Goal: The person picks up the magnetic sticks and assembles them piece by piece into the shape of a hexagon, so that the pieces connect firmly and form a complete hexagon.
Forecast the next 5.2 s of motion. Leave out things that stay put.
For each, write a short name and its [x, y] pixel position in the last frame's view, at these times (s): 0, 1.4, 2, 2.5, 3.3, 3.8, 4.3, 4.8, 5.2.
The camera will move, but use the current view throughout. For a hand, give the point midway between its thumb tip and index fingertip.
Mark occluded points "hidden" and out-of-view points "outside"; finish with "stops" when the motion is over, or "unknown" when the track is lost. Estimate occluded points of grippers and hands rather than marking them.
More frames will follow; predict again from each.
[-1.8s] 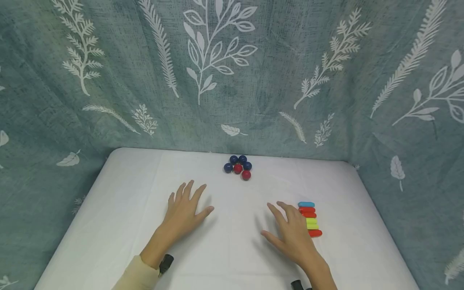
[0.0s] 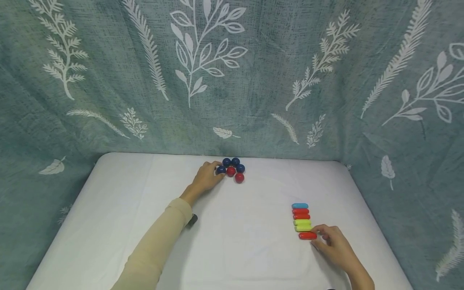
dark blue magnetic ball: [220, 170] [200, 195] [185, 212] stops
red magnetic stick: [307, 236] [263, 225] [234, 215] [213, 212] [197, 214] stops
left hand: [229, 168] [209, 192] [194, 209] [191, 211] [191, 212] [193, 211] [202, 213] stops
right hand: [314, 234] [273, 222] [243, 213] [224, 210] [208, 212] [207, 212] [207, 211] [225, 191] [242, 177]

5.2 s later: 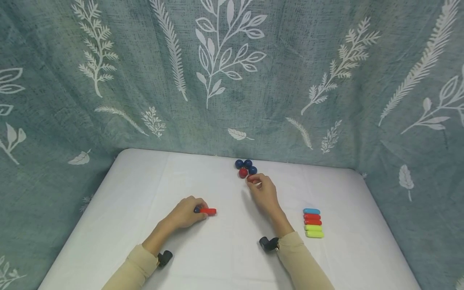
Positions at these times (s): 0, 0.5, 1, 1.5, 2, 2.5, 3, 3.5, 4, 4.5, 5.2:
red magnetic ball: [252, 180] [251, 179] [250, 181] [236, 199] [225, 210] [221, 211] stops
right hand: [254, 179] [258, 177] [255, 179] [241, 196] [230, 208] [226, 210] [227, 209] [250, 212] [291, 221] [317, 226] [318, 234]

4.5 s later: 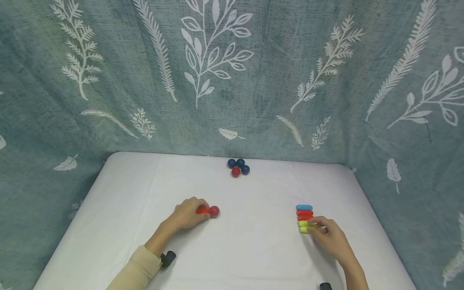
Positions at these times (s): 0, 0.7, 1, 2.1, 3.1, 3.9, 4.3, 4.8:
red magnetic ball: [214, 211] [214, 211] [214, 211] [214, 211] [214, 211] [205, 209] stops
yellow magnetic stick: [306, 230] [308, 232] [308, 232] [258, 217] [229, 212] [218, 210] stops
right hand: [309, 222] [311, 229] [310, 230] [262, 216] [234, 211] [225, 209] [225, 208] [244, 181]

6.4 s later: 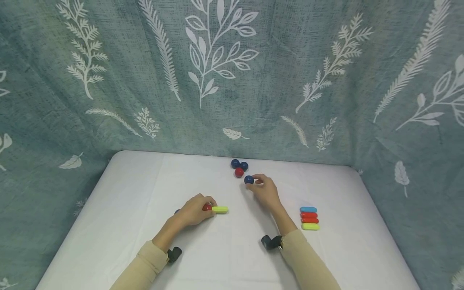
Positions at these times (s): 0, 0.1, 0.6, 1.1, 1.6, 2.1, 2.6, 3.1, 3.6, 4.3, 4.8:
dark blue magnetic ball: [249, 180] [248, 184] [242, 206] [236, 212] [233, 211] [229, 209] stops
right hand: [254, 179] [253, 183] [247, 204] [241, 210] [238, 210] [234, 207] [234, 206] [263, 213] [298, 222] [317, 224] [315, 227]

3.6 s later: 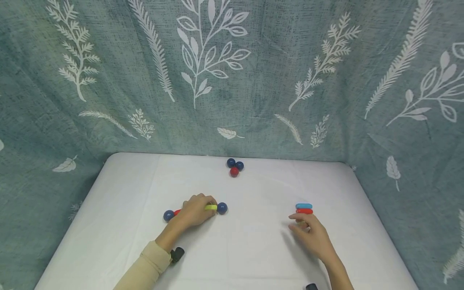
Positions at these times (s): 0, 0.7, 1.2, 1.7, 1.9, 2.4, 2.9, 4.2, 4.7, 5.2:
dark blue magnetic ball: [168, 216] [169, 216] [169, 216] [168, 215] [169, 216] [168, 216] [168, 216] [163, 226] [159, 228] [158, 228]
dark blue magnetic ball: [222, 208] [222, 208] [222, 208] [222, 208] [222, 208] [222, 207] [221, 207] [213, 201] stops
yellow magnetic stick: [306, 223] [306, 223] [306, 225] [285, 221] [273, 219] [247, 212] [235, 209] [226, 204] [221, 204] [222, 204]
right hand: [293, 219] [312, 220] [310, 223] [290, 220] [279, 217] [254, 211] [241, 207] [233, 203] [231, 198] [243, 173]

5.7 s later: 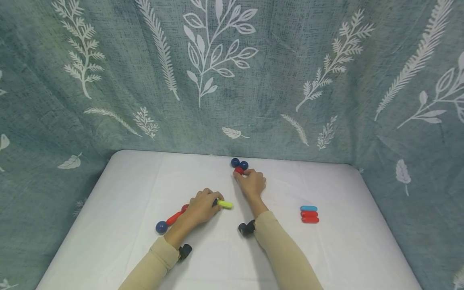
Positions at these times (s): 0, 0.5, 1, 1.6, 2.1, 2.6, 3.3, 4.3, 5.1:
red magnetic ball: [239, 172] [241, 177] [244, 197] [241, 210] stops
left hand: [228, 202] [229, 202] [228, 202] [228, 202] [229, 203] [237, 206] stops
right hand: [244, 172] [247, 177] [250, 197] [247, 209] [243, 208] [244, 208] [263, 213] [316, 217] [316, 221]

